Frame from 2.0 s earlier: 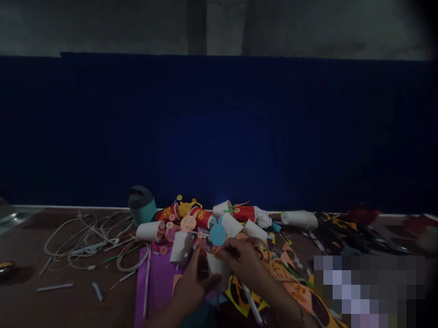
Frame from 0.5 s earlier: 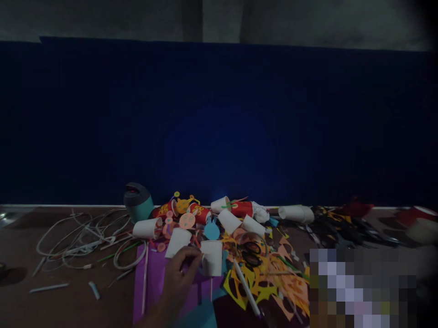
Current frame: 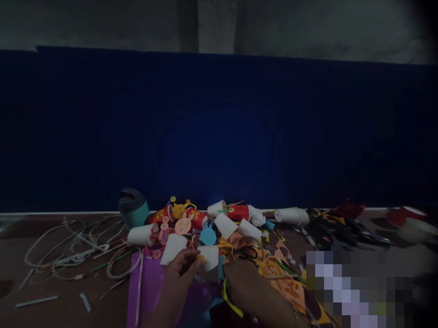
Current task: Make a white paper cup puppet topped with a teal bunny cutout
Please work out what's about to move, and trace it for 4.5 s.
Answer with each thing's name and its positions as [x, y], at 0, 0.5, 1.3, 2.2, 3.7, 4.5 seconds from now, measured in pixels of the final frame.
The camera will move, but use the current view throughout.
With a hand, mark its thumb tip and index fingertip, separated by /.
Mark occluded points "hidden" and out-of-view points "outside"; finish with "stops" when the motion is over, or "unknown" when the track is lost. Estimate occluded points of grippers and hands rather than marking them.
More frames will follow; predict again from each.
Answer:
small orange paper cutout: [201, 259] [220, 251] [220, 246] [218, 242] [217, 242] [215, 240]
left hand: [202, 258]/[200, 254] [220, 253]/[214, 246] [222, 245]/[218, 251] [218, 245]/[215, 246] [216, 244]/[214, 248] [214, 240]/[212, 245]
right hand: [232, 283]/[224, 282] [224, 256]/[217, 249] [224, 244]/[221, 250] [256, 239]/[255, 238] [265, 228]/[260, 231] [272, 225]/[270, 231]

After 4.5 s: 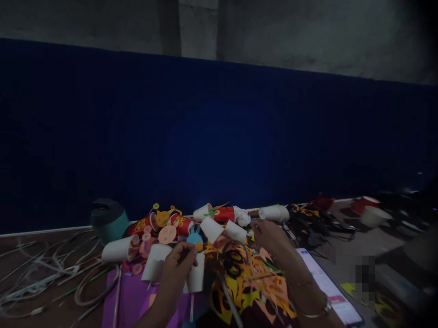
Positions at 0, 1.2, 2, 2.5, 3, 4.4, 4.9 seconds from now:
white paper cup puppet with teal bunny: [195, 272] [189, 257] [163, 271] [179, 275] [192, 270] stops
small orange paper cutout: [199, 247] [192, 237] [167, 244] [186, 248] [194, 252] hidden hidden
white paper cup with peach face cutout: [211, 230] [211, 230] [211, 230] [211, 230] [211, 230] [222, 219] [221, 219]
left hand: [198, 248]/[196, 253] [190, 247]/[191, 248] [166, 248]/[163, 251] [183, 253]/[181, 256] [192, 259]/[192, 264] [208, 292]/[215, 293] [208, 287]/[213, 288]
right hand: [256, 225]/[254, 231] [242, 235]/[235, 238] [185, 267]/[177, 258] [232, 223]/[225, 223] [252, 221]/[246, 221] [233, 220]/[233, 209] [243, 233]/[243, 224]

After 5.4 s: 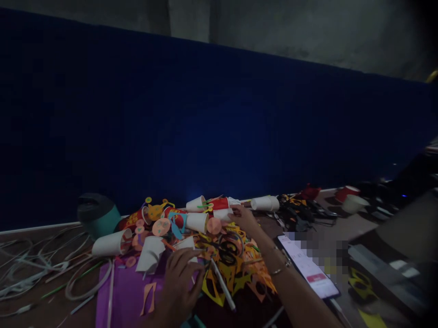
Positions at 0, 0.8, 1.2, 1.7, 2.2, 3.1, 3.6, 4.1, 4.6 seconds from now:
small orange paper cutout: hidden hidden [196, 240] [196, 235] [196, 230] hidden hidden hidden hidden
white tape strip: hidden hidden [226, 224] [202, 226] [201, 227] [197, 230] [192, 243] [192, 238] [196, 228]
left hand: [198, 270]/[202, 270] [188, 252]/[190, 252] [193, 244]/[193, 244] [194, 233]/[192, 236] [192, 231]/[193, 232] [174, 217]/[177, 222] [183, 225]/[183, 230] [178, 220]/[179, 224] [191, 238]/[197, 236]
right hand: [230, 214]/[228, 208] [240, 252]/[234, 253] [232, 228]/[232, 230] [211, 231]/[208, 233] [203, 234]/[202, 242] [199, 241]/[194, 246] [194, 245]/[189, 259] [202, 240]/[191, 246] [200, 237]/[192, 237]

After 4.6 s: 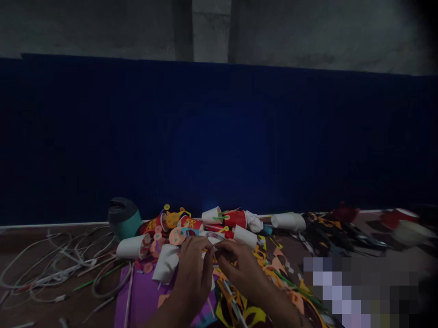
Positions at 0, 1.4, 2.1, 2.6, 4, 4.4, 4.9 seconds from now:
small orange paper cutout: hidden [229, 266] [211, 267] [208, 235] [219, 243] stops
left hand: [209, 252]/[215, 251] [210, 256]/[216, 253] [206, 267]/[211, 276] [207, 239]/[205, 238] [218, 246]/[217, 249] [218, 247]/[219, 250] [219, 249]/[219, 252]
right hand: [217, 253]/[209, 251] [221, 256]/[218, 262] [212, 259]/[209, 269] unknown

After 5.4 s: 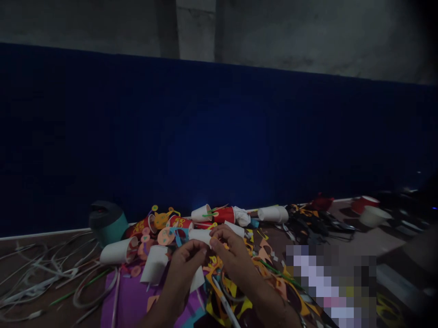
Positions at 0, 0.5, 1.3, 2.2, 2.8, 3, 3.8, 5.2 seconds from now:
white paper cup puppet with teal bunny: [197, 280] [197, 280] [197, 280] [197, 280] [197, 280] [197, 280] [197, 280] [186, 283]
small orange paper cutout: [209, 244] [204, 244] [204, 244] hidden hidden hidden [207, 248] [213, 236]
left hand: [209, 249]/[210, 252] [209, 248]/[209, 256] [208, 247]/[209, 256] [209, 249]/[208, 261] [208, 249]/[209, 257] [208, 250]/[210, 259] [204, 245]/[203, 250] [182, 266]/[188, 269]
right hand: [214, 239]/[213, 246] [210, 240]/[209, 250] [210, 237]/[207, 243] [213, 247]/[208, 252] [213, 248]/[208, 253] [214, 246]/[210, 251] [214, 243]/[212, 246] [215, 234]/[216, 236]

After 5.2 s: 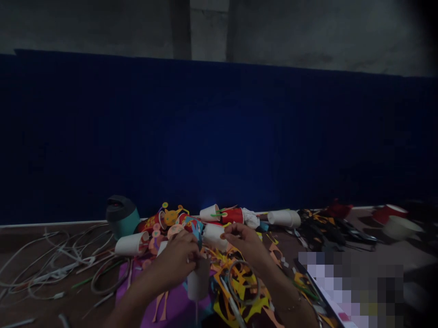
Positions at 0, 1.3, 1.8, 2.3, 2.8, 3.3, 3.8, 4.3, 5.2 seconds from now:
white paper cup puppet with teal bunny: [198, 279] [197, 269] [203, 275] [203, 279] [203, 281] [202, 283] [202, 285] [206, 276] [206, 272]
small orange paper cutout: [223, 236] [224, 234] [220, 235] [219, 244] [219, 245] [218, 246] [217, 235] [217, 234] [222, 233]
left hand: [192, 263]/[198, 266] [190, 260]/[192, 268] [191, 270]/[195, 277] [193, 273]/[198, 279] [193, 276]/[198, 280] [190, 278]/[199, 282] [190, 279]/[201, 282] [194, 266]/[200, 274] [194, 266]/[198, 275]
right hand: [225, 234]/[226, 236] [226, 237]/[229, 240] [222, 238]/[225, 239] [222, 240]/[223, 240] [225, 243]/[220, 243] [226, 244]/[220, 243] [224, 248]/[220, 242] [224, 235]/[222, 223] [227, 233]/[231, 242]

